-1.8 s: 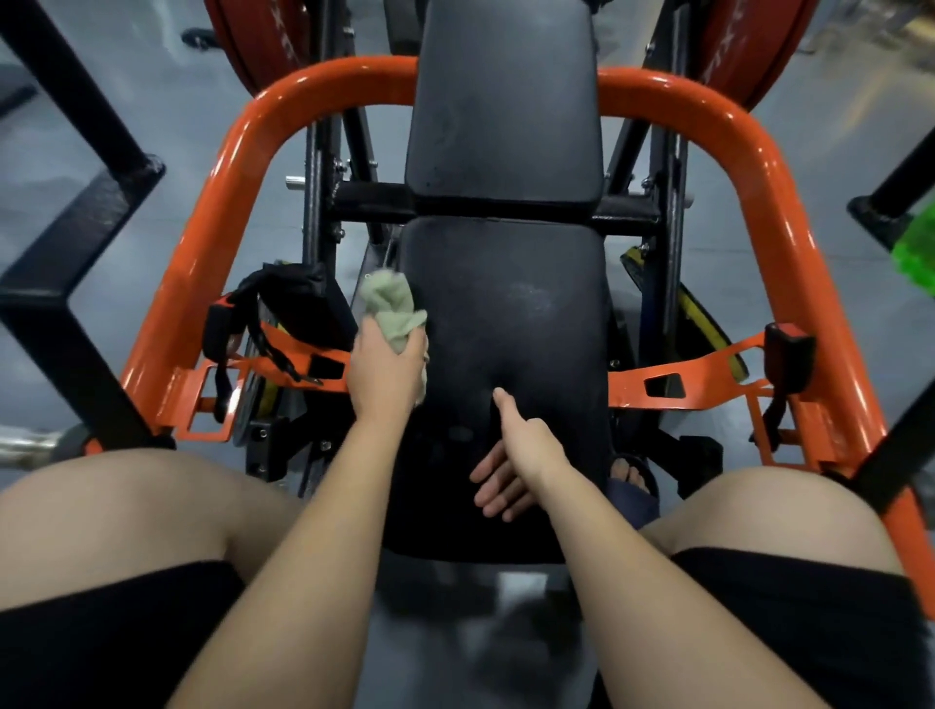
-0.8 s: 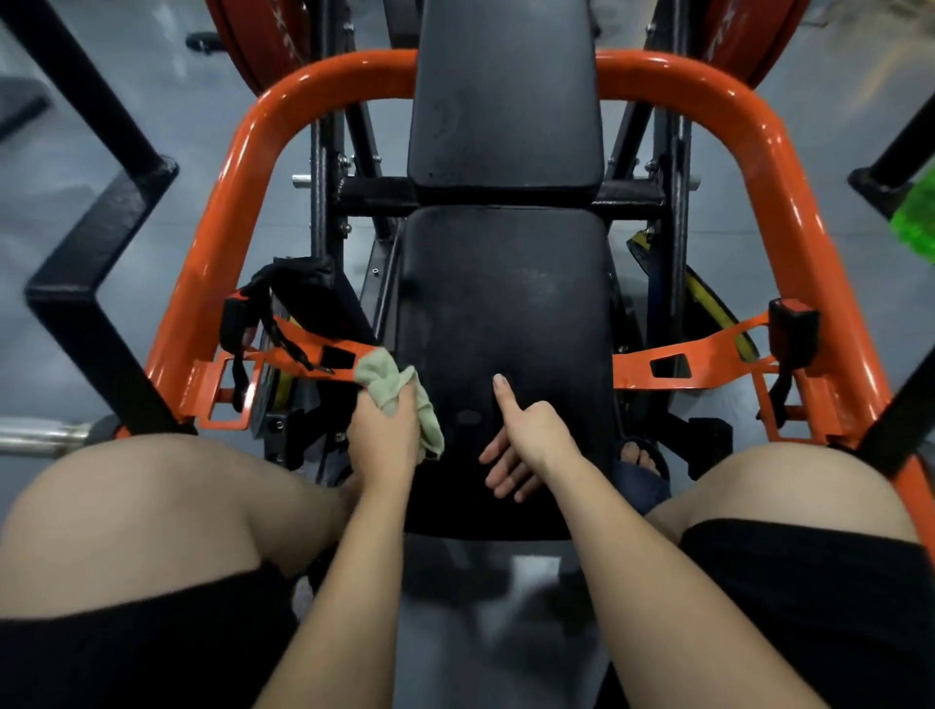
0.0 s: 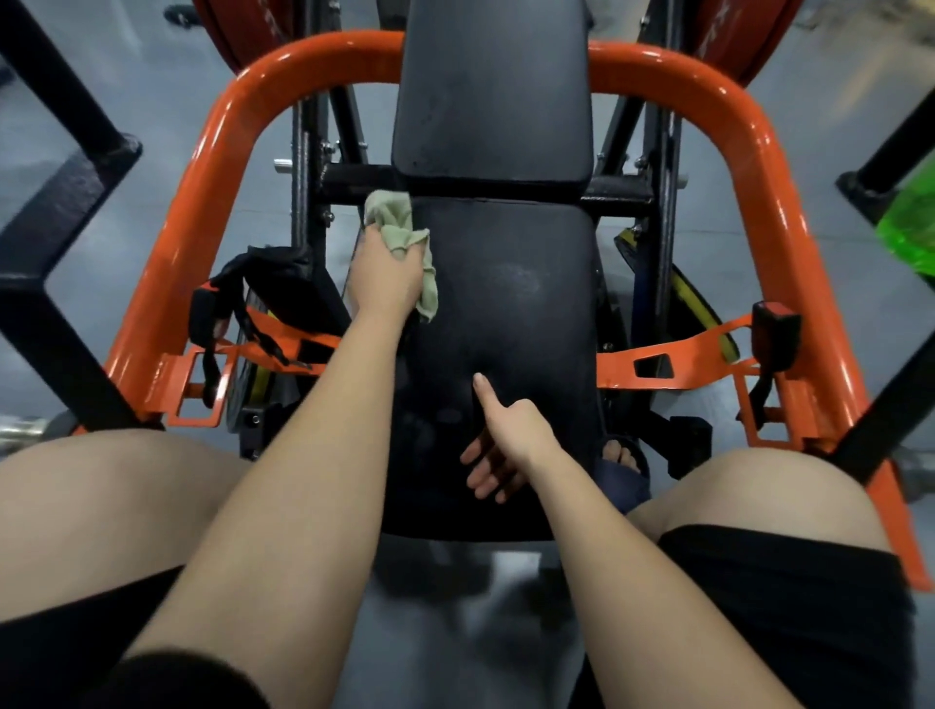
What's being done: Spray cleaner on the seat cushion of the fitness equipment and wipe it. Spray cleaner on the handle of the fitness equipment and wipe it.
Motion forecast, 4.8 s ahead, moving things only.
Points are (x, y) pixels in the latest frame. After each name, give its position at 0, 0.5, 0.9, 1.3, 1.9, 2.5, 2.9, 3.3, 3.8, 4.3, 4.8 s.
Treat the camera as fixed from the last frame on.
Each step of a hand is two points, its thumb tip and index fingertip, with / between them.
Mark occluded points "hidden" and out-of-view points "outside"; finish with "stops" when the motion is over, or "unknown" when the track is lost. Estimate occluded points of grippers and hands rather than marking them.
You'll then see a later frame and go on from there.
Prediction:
light green cloth: (400, 234) (390, 490) (389, 409) (410, 404) (435, 462) (731, 384) (845, 372) (798, 342) (787, 332) (740, 494) (701, 398)
green spray bottle: (912, 219) (912, 219) (912, 219) (912, 219) (912, 219) (912, 219) (912, 219) (912, 219) outside (842, 443) (762, 488)
left hand: (417, 234)/(391, 236) (359, 437)/(360, 470) (454, 441)/(410, 385) (473, 438)/(449, 384) (470, 426)/(469, 436) (754, 356)/(757, 303) (883, 294)/(890, 306) (822, 289)/(842, 282) (748, 265)/(831, 282) (859, 388)/(835, 412) (755, 318)/(767, 364)
right hand: (476, 379)/(470, 467) (476, 384)/(467, 468) (482, 396)/(488, 466) (491, 400)/(497, 456) (490, 419)/(480, 480) (785, 334)/(757, 338) (908, 343)/(863, 348) (849, 310)/(877, 298) outside outside outside/(859, 380)

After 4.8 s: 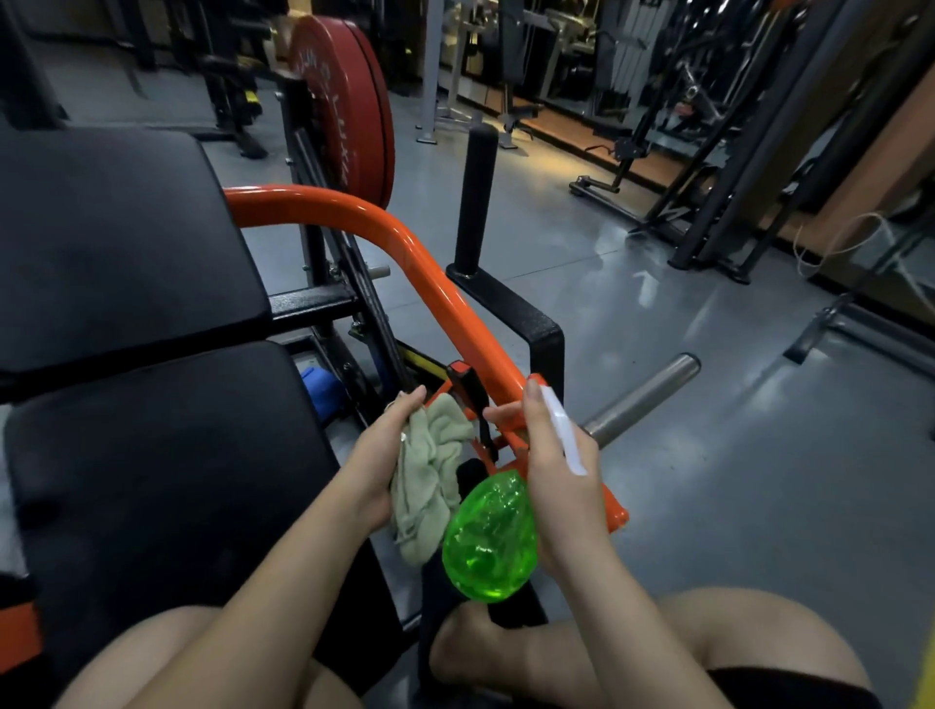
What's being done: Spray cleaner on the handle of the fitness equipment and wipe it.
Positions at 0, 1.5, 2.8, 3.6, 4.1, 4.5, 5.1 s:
light green cloth: (428, 471) (458, 448) (393, 363) (378, 362) (389, 359) (433, 308) (475, 196)
green spray bottle: (500, 519) (526, 438) (427, 334) (378, 326) (329, 321) (342, 356) (346, 376)
left hand: (432, 391)/(462, 419) (483, 382)/(511, 346) (406, 285)/(419, 282) (369, 279)/(383, 285) (359, 263)/(351, 284) (348, 265)/(359, 289) (345, 274)/(356, 291)
right hand: (532, 382)/(495, 421) (496, 284)/(484, 308) (366, 214)/(362, 225) (332, 216)/(317, 240) (376, 319)/(368, 310) (439, 256)/(426, 269) (512, 134)/(503, 182)

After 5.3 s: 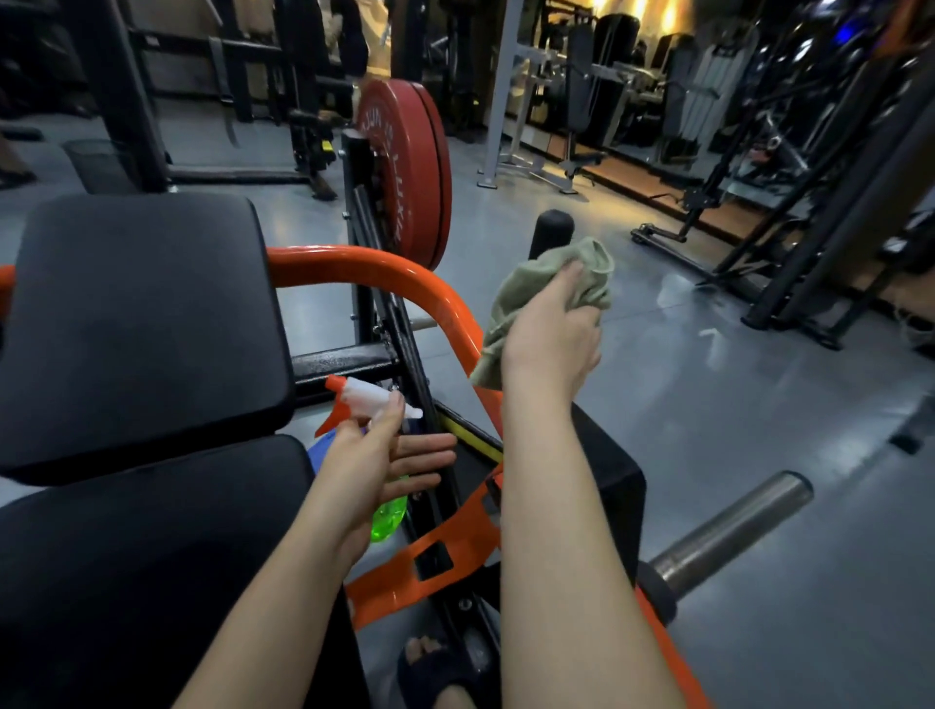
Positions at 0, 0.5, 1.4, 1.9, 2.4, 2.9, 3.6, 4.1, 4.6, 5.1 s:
light green cloth: (535, 295) (550, 286) (535, 244) (536, 246) (526, 316) (510, 321) (520, 334) (513, 313) (510, 269) (525, 271)
green spray bottle: (380, 482) (360, 481) (363, 470) (380, 451) (383, 445) (395, 454) (374, 457) (375, 470) stops
left hand: (398, 387)/(411, 409) (373, 389)/(382, 421) (391, 436)/(359, 460) (402, 442)/(378, 457) (400, 435)/(380, 446) (430, 448)/(404, 464) (403, 417)/(385, 447) (415, 407)/(398, 426) (406, 419)/(381, 453) (411, 414)/(388, 440)
right hand: (589, 260)/(579, 296) (541, 254)/(606, 244) (516, 218)/(556, 183) (514, 227)/(568, 192) (490, 335)/(553, 310) (505, 323)/(547, 304) (494, 352)/(565, 309) (505, 310)/(542, 290) (479, 278)/(540, 183) (506, 241)/(526, 251)

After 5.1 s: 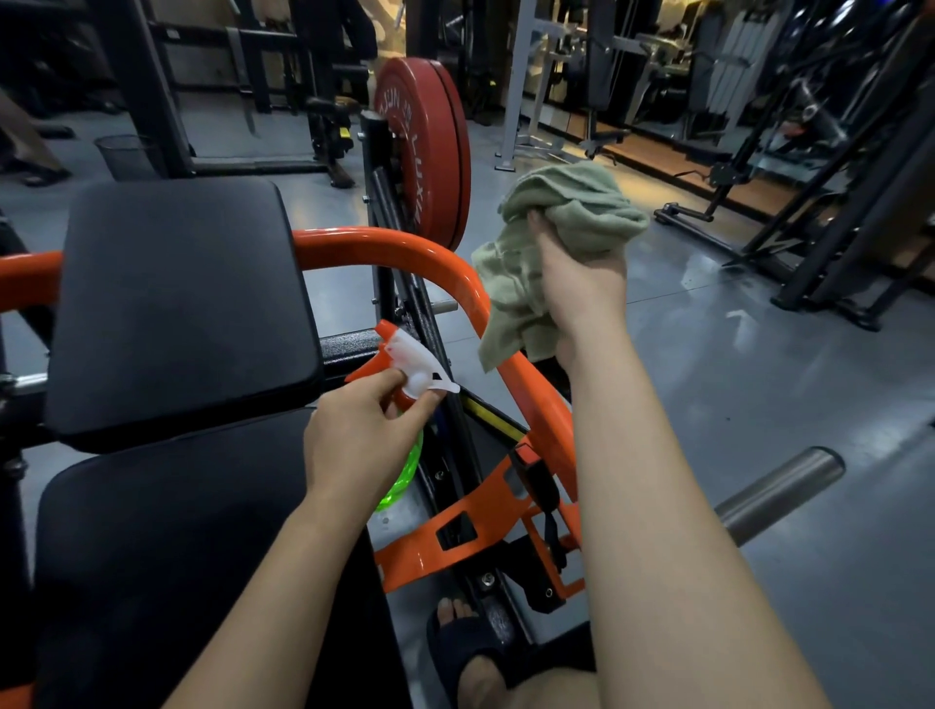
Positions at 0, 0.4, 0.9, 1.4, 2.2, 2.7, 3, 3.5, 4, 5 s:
light green cloth: (548, 241) (548, 237) (547, 188) (561, 197) (615, 227) (570, 308) (584, 330) (614, 318) (585, 366) (534, 391)
green spray bottle: (400, 439) (375, 432) (388, 433) (385, 433) (393, 438) (396, 440) (397, 439) (406, 436) (407, 436) (415, 408)
left hand: (437, 383)/(415, 408) (392, 369)/(365, 412) (410, 377)/(380, 414) (406, 373)/(379, 412) (420, 385)/(395, 415) (424, 389)/(404, 408) (426, 382)/(408, 400) (435, 393)/(412, 414) (434, 393)/(411, 416) (441, 396)/(421, 412)
right hand: (529, 210)/(548, 221) (543, 259)/(591, 190) (548, 169)/(584, 166) (573, 160)/(567, 182) (638, 200)/(686, 199) (516, 326)/(543, 325) (546, 306)/(567, 332) (665, 207)/(686, 264) (585, 230)/(613, 288) (531, 373)/(568, 362)

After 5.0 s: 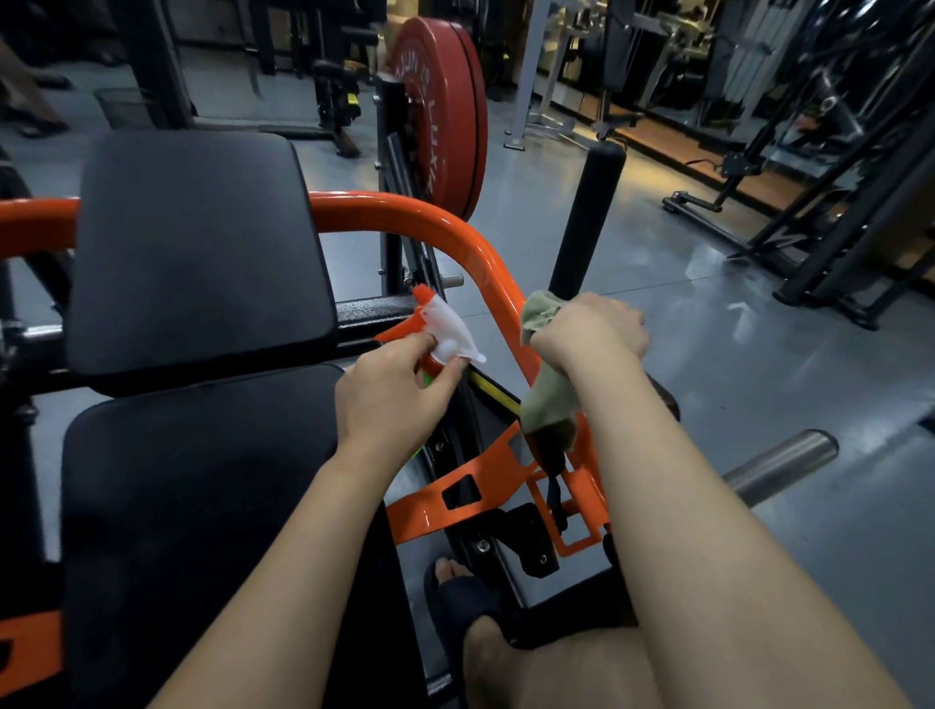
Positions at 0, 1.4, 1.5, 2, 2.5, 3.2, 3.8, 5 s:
light green cloth: (546, 358) (547, 353) (548, 358) (580, 382) (553, 360) (543, 349) (584, 385) (603, 399)
green spray bottle: (434, 365) (446, 449) (451, 449) (434, 479) (444, 484) (444, 478) (447, 496) (437, 519)
left hand: (460, 355)/(439, 369) (456, 384)/(449, 413) (460, 387)/(453, 418) (443, 400)/(437, 430) (471, 425)/(458, 447) (475, 440)/(453, 448) (480, 469)/(458, 484) (471, 470)/(450, 494)
right hand: (545, 341)/(581, 332) (553, 338)/(569, 346) (556, 339)/(571, 347) (596, 381)/(607, 388) (548, 337)/(561, 340) (555, 322)/(561, 333) (612, 389)/(627, 365) (626, 419)/(647, 395)

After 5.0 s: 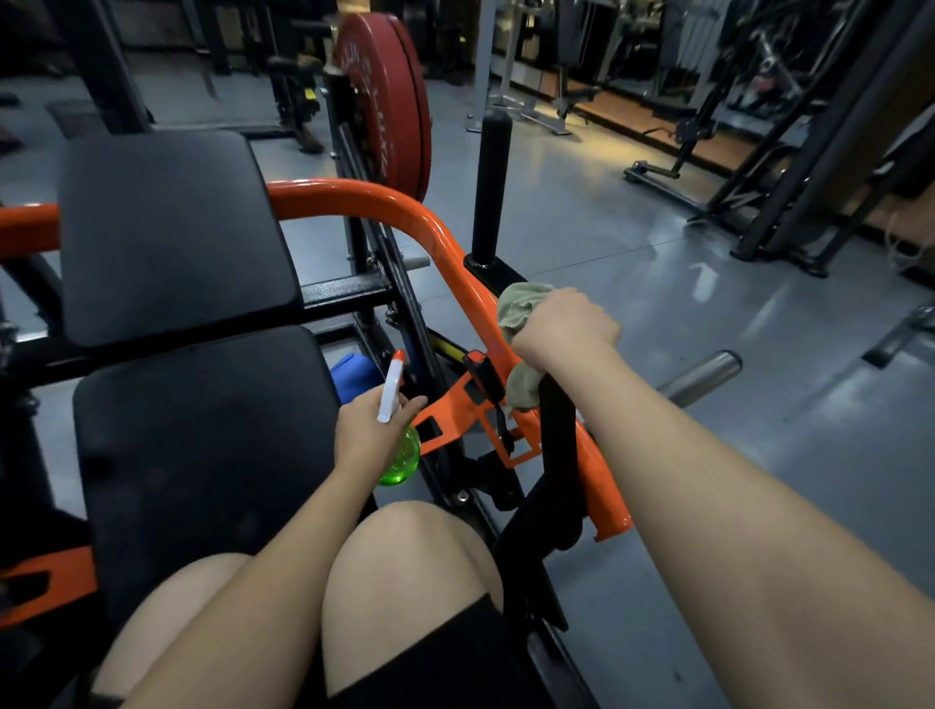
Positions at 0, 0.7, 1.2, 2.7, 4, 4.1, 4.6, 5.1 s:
light green cloth: (520, 325) (478, 286) (506, 296) (537, 450) (529, 334) (509, 323) (544, 481) (540, 441)
green spray bottle: (396, 439) (424, 418) (401, 437) (415, 455) (399, 399) (400, 396) stops
left hand: (422, 397)/(406, 418) (440, 379)/(425, 402) (412, 383)/(400, 412) (437, 390)/(430, 417) (413, 399)/(392, 393) (412, 401)/(394, 398) (412, 403)/(395, 397) (413, 405)/(400, 394)
right hand: (537, 337)/(556, 319) (485, 281)/(496, 285) (494, 302)/(543, 290) (521, 443)/(572, 438) (515, 335)/(560, 316) (506, 310)/(555, 291) (525, 519)/(594, 466) (525, 439)/(568, 423)

